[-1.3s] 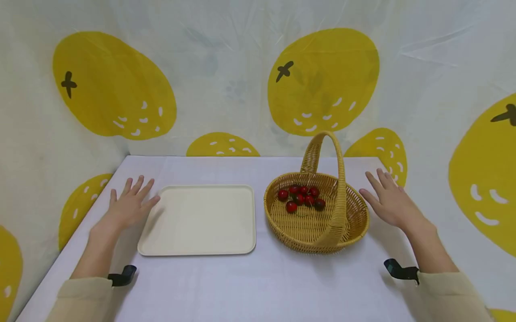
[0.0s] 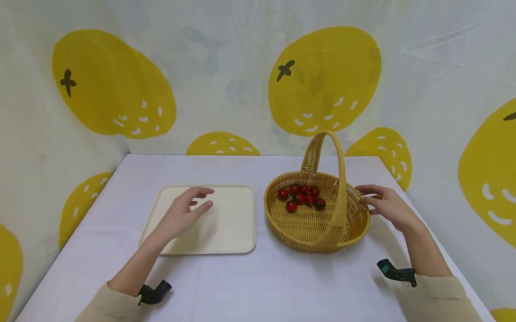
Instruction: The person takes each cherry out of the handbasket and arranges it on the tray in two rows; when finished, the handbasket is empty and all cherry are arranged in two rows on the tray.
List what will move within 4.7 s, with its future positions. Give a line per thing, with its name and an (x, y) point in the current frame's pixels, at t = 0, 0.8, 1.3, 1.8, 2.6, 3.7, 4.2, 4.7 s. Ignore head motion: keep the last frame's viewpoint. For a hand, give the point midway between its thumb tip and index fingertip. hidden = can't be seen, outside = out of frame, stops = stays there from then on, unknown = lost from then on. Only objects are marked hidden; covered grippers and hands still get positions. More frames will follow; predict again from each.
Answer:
left hand: (217, 198) (248, 213) (268, 209) (294, 205) (304, 202) (303, 205) (306, 213) (306, 213)

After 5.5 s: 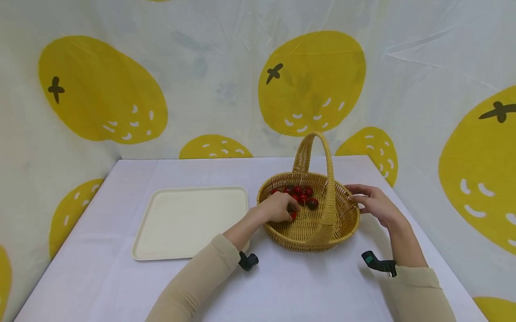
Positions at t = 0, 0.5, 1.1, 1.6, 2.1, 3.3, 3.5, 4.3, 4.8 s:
red cherry: (293, 216) (292, 215) (294, 212) (296, 206) (291, 196) (259, 194) (253, 196) (236, 205) (236, 205)
left hand: (301, 216) (301, 217) (303, 214) (304, 207) (298, 197) (267, 195) (261, 197) (243, 207) (243, 206)

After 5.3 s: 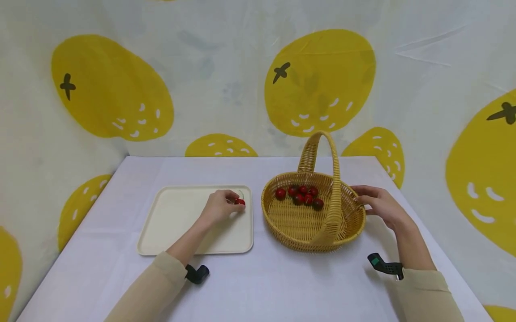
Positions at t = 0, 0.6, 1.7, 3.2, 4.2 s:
left hand: (246, 205) (248, 205) (240, 202) (286, 187) (301, 195)

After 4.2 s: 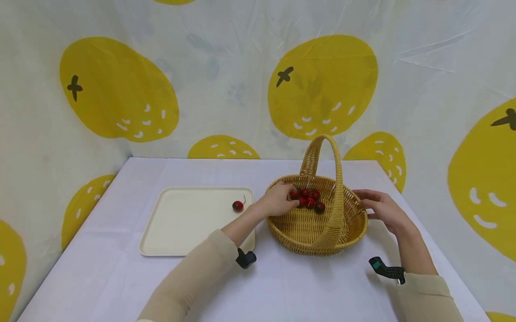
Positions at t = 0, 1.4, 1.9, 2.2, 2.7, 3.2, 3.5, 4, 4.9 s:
red cherry: hidden (293, 208) (296, 211) (296, 212) (296, 210) (291, 202) (288, 196) (259, 192) (224, 199)
left hand: (303, 198) (299, 208) (303, 213) (303, 214) (305, 214) (302, 205) (296, 199) (269, 194) (232, 200)

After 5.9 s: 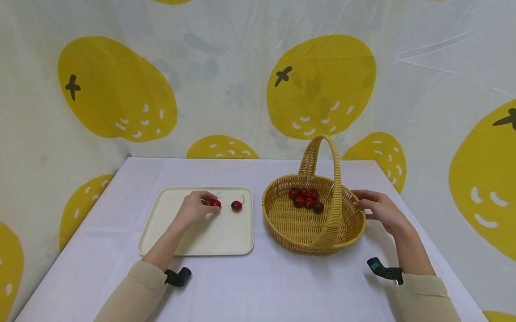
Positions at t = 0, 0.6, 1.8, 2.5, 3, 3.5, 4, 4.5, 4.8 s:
left hand: (222, 205) (221, 204) (223, 205) (219, 204) (230, 193) (260, 189) (287, 190) (301, 196) (302, 196)

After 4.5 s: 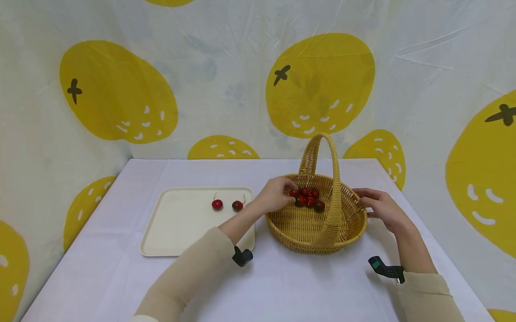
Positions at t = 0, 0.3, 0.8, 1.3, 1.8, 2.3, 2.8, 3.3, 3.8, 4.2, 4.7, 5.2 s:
red cherry: (300, 201) (300, 201) (301, 201) (303, 204) (302, 207) (301, 203) (293, 196) (282, 190) (262, 188) (248, 190) (222, 193) (203, 196)
left hand: (301, 195) (302, 195) (307, 199) (309, 205) (310, 209) (310, 207) (303, 200) (291, 192) (271, 191) (256, 192) (231, 194) (209, 196)

